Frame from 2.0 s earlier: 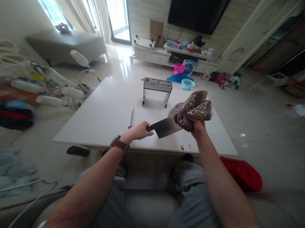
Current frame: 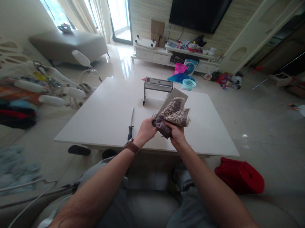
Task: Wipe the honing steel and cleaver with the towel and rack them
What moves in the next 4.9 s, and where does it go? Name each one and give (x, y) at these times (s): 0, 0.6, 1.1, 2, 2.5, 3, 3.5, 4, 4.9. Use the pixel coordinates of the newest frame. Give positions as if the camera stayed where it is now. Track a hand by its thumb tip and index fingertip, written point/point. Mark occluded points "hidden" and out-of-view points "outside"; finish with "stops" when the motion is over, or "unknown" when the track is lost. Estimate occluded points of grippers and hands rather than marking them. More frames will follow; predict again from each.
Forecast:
steel cleaver with black handle: (169, 104) (169, 103) (154, 97) (175, 117) (170, 116) (150, 97) (135, 97) (152, 95) (192, 95)
brown patterned fluffy towel: (172, 117) (175, 117) (190, 112) (200, 111) (184, 113) (191, 111) (165, 115) (159, 132) (162, 126)
left hand: (158, 126)/(159, 127) (160, 124)/(160, 126) (159, 121)/(152, 123) (171, 140)/(165, 141) (171, 141)/(166, 140) (166, 121)/(160, 121) (160, 116)/(151, 118) (161, 123)/(159, 124) (160, 124)/(155, 117)
right hand: (163, 121)/(168, 118) (167, 118)/(170, 116) (190, 109)/(187, 109) (193, 109)/(194, 108) (177, 114)/(180, 112) (191, 114)/(192, 110) (171, 119)/(171, 119) (160, 120)/(161, 121) (186, 110)/(188, 114)

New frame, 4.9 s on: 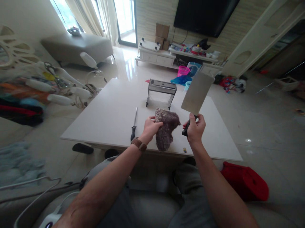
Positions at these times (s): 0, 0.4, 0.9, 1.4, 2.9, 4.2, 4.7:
steel cleaver with black handle: (196, 98) (168, 107) (166, 106) (165, 112) (161, 108) (162, 112) (162, 112)
brown patterned fluffy towel: (165, 127) (151, 107) (153, 108) (154, 109) stops
left hand: (163, 125)/(159, 119) (153, 112)/(154, 107) unknown
right hand: (190, 112)/(192, 116) (171, 119)/(173, 124) (167, 120)/(170, 124) (164, 124)/(167, 125) (164, 125)/(167, 128) stops

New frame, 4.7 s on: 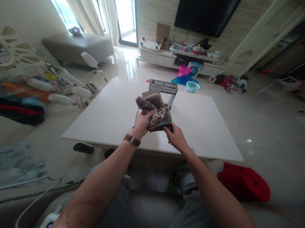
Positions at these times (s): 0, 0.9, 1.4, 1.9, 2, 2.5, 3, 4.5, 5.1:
steel cleaver with black handle: (163, 112) (163, 112) (162, 113) (162, 113) (163, 112) (163, 113) (163, 112) (162, 113) (160, 118)
brown patterned fluffy towel: (155, 111) (154, 112) (154, 112) (155, 112) (155, 112) (155, 112) (155, 112) (155, 112) (149, 107)
left hand: (157, 108)/(155, 109) (157, 108)/(155, 109) (157, 109)/(155, 109) (158, 108)/(155, 109) (158, 108)/(155, 109) (158, 108)/(155, 109) (158, 108)/(155, 109) (157, 108)/(155, 109) (152, 105)/(150, 104)

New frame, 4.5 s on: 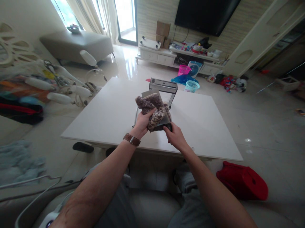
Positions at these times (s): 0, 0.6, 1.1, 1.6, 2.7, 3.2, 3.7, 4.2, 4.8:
steel cleaver with black handle: (162, 112) (160, 117) (155, 117) (159, 111) (163, 98) (166, 104) (162, 98) stops
brown patterned fluffy towel: (154, 111) (149, 106) (142, 103) (140, 103) (162, 117) (155, 111) (161, 115) stops
left hand: (157, 108)/(155, 108) (152, 104)/(150, 103) (143, 100)/(142, 101) (146, 101)/(145, 101) (167, 115)/(162, 113) (160, 109)/(157, 108) (166, 116)/(162, 113) stops

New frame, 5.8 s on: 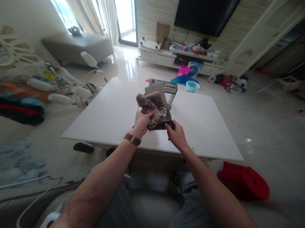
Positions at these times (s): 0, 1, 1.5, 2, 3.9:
steel cleaver with black handle: (163, 105) (155, 117) (152, 118) (157, 117) (156, 118)
brown patterned fluffy towel: (152, 110) (141, 103) (132, 101) (145, 105) (144, 104)
left hand: (158, 109)/(154, 107) (144, 102)/(143, 101) (136, 97)/(136, 98) (150, 104)/(149, 104) (147, 102)/(147, 103)
right hand: (165, 124)/(167, 127) (163, 130)/(166, 133) stops

